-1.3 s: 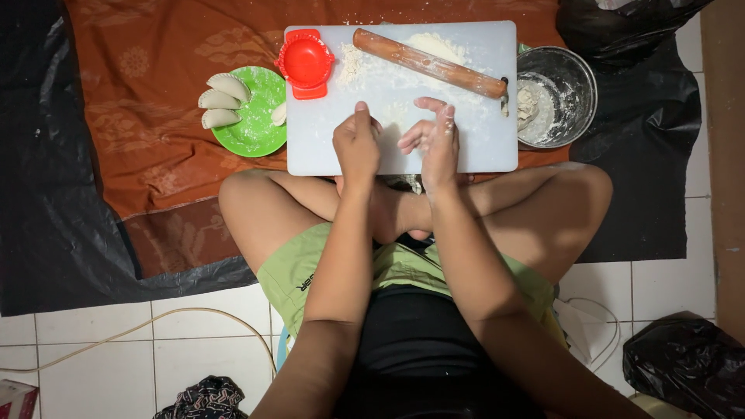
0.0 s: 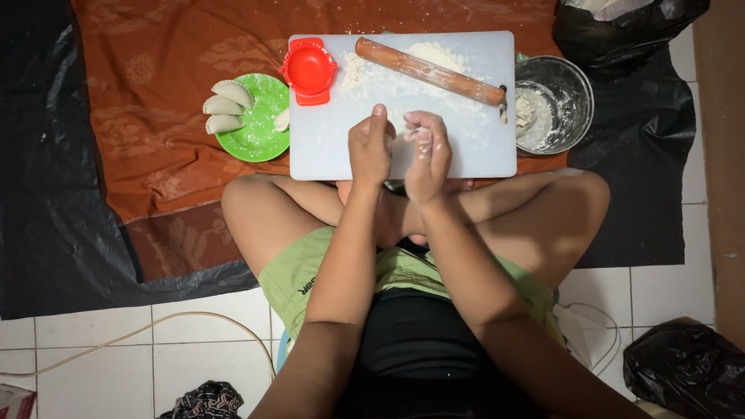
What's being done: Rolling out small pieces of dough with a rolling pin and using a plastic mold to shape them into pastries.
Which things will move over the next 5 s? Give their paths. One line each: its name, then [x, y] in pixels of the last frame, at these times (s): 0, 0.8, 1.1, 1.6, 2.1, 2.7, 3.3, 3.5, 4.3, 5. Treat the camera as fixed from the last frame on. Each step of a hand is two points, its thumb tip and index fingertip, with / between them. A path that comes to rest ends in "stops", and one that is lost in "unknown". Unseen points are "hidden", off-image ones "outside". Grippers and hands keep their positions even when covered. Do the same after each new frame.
small white dough ball: [390, 133] [395, 125] [396, 137] [378, 136] [361, 135] [451, 145] [359, 132] [387, 134] hidden hidden
left hand: [378, 107]/[396, 139] [408, 120]/[400, 101] [376, 106]/[395, 132] [408, 111]/[405, 113] [368, 108]/[379, 127] [417, 108]/[414, 118] [326, 112]/[361, 118] [353, 107]/[380, 117] [402, 115]/[399, 99] [390, 103]/[399, 103]
right hand: [428, 125]/[408, 113] [453, 117]/[424, 96] [442, 138]/[409, 119] [440, 123]/[431, 152] [438, 128]/[403, 112] [429, 128]/[438, 144] [445, 121]/[403, 115] [426, 145]/[395, 119] [453, 123]/[424, 99] [428, 134]/[409, 137]

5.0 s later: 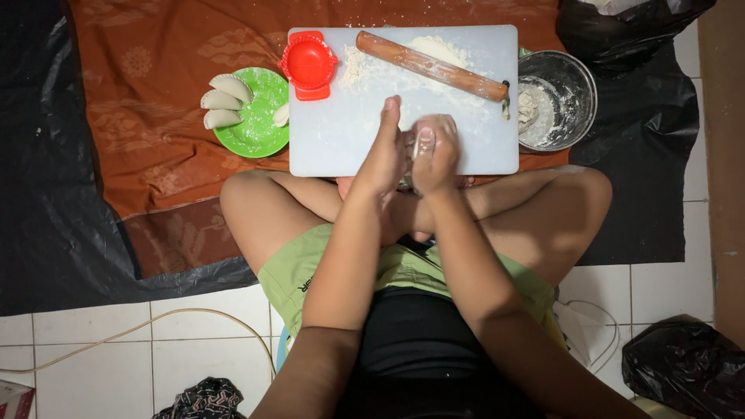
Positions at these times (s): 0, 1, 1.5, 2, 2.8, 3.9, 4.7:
small white dough ball: hidden [391, 135] hidden hidden [450, 143] hidden [378, 128]
left hand: [390, 98]/[398, 98] [353, 109]/[386, 114] [408, 101]/[403, 110] [370, 106]/[380, 97] [417, 102]/[415, 111] [401, 103]/[395, 101] [389, 104]/[396, 116]
right hand: [429, 130]/[409, 133] [459, 136]/[420, 105] [438, 126]/[430, 153] [451, 121]/[414, 91] [430, 120]/[440, 135] [414, 137]/[402, 138] [451, 121]/[422, 103]

